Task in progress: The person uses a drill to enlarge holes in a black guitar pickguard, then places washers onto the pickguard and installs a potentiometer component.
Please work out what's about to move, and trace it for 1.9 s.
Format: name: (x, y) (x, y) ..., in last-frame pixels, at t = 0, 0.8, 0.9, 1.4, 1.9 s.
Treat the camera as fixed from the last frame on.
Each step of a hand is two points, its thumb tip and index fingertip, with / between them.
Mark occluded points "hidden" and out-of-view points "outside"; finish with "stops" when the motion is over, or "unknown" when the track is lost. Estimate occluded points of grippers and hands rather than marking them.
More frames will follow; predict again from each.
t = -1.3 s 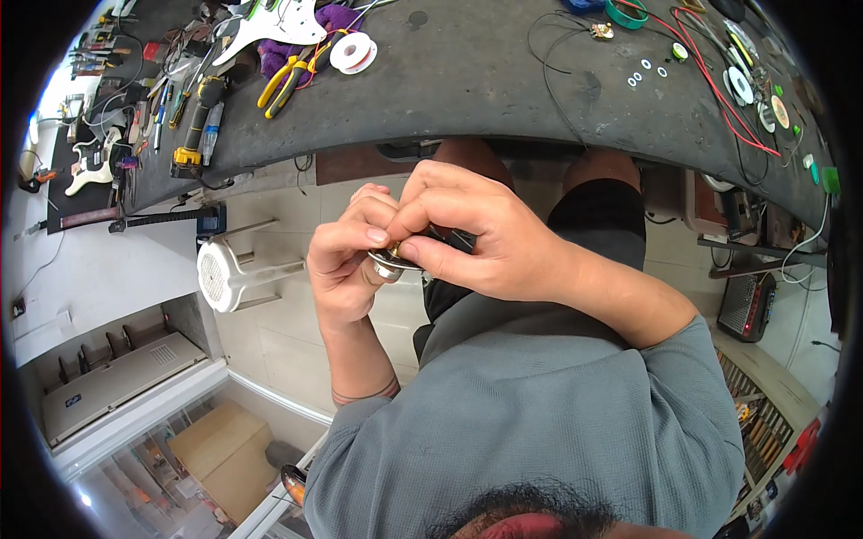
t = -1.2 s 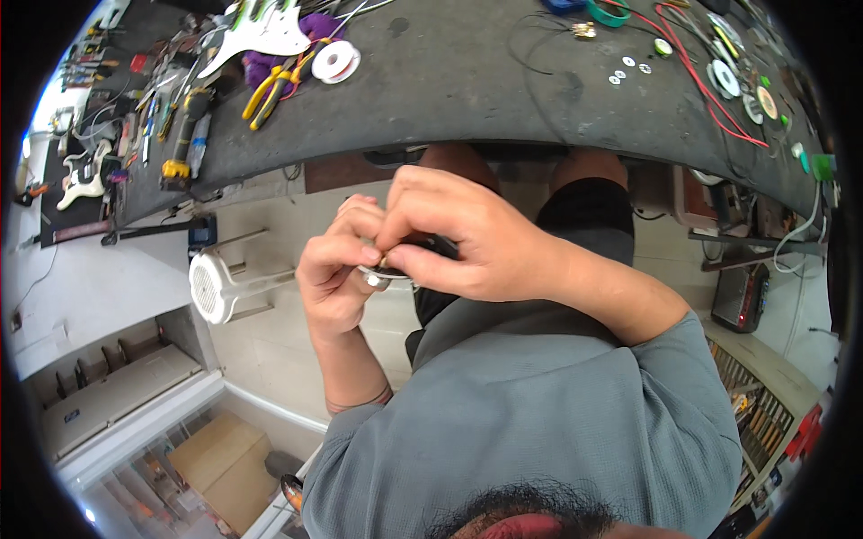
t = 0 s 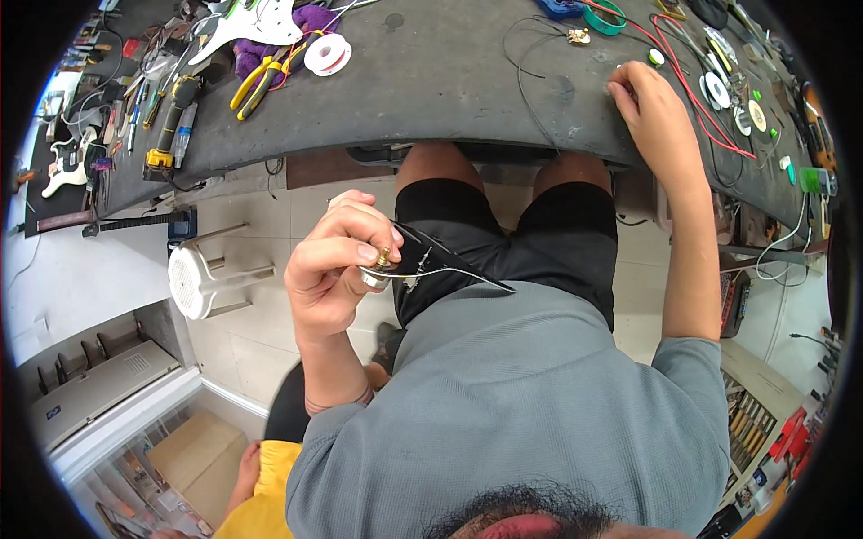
black guitar pickguard: (434, 261) (424, 263) (408, 262) (412, 251) (409, 241)
small metal washer: (620, 67) (376, 253) (371, 252) (376, 255) (376, 248)
right hand: (611, 85)/(618, 82) (380, 243)/(372, 238) (375, 250)/(368, 241) (392, 255)/(383, 243) (382, 256)/(376, 245)

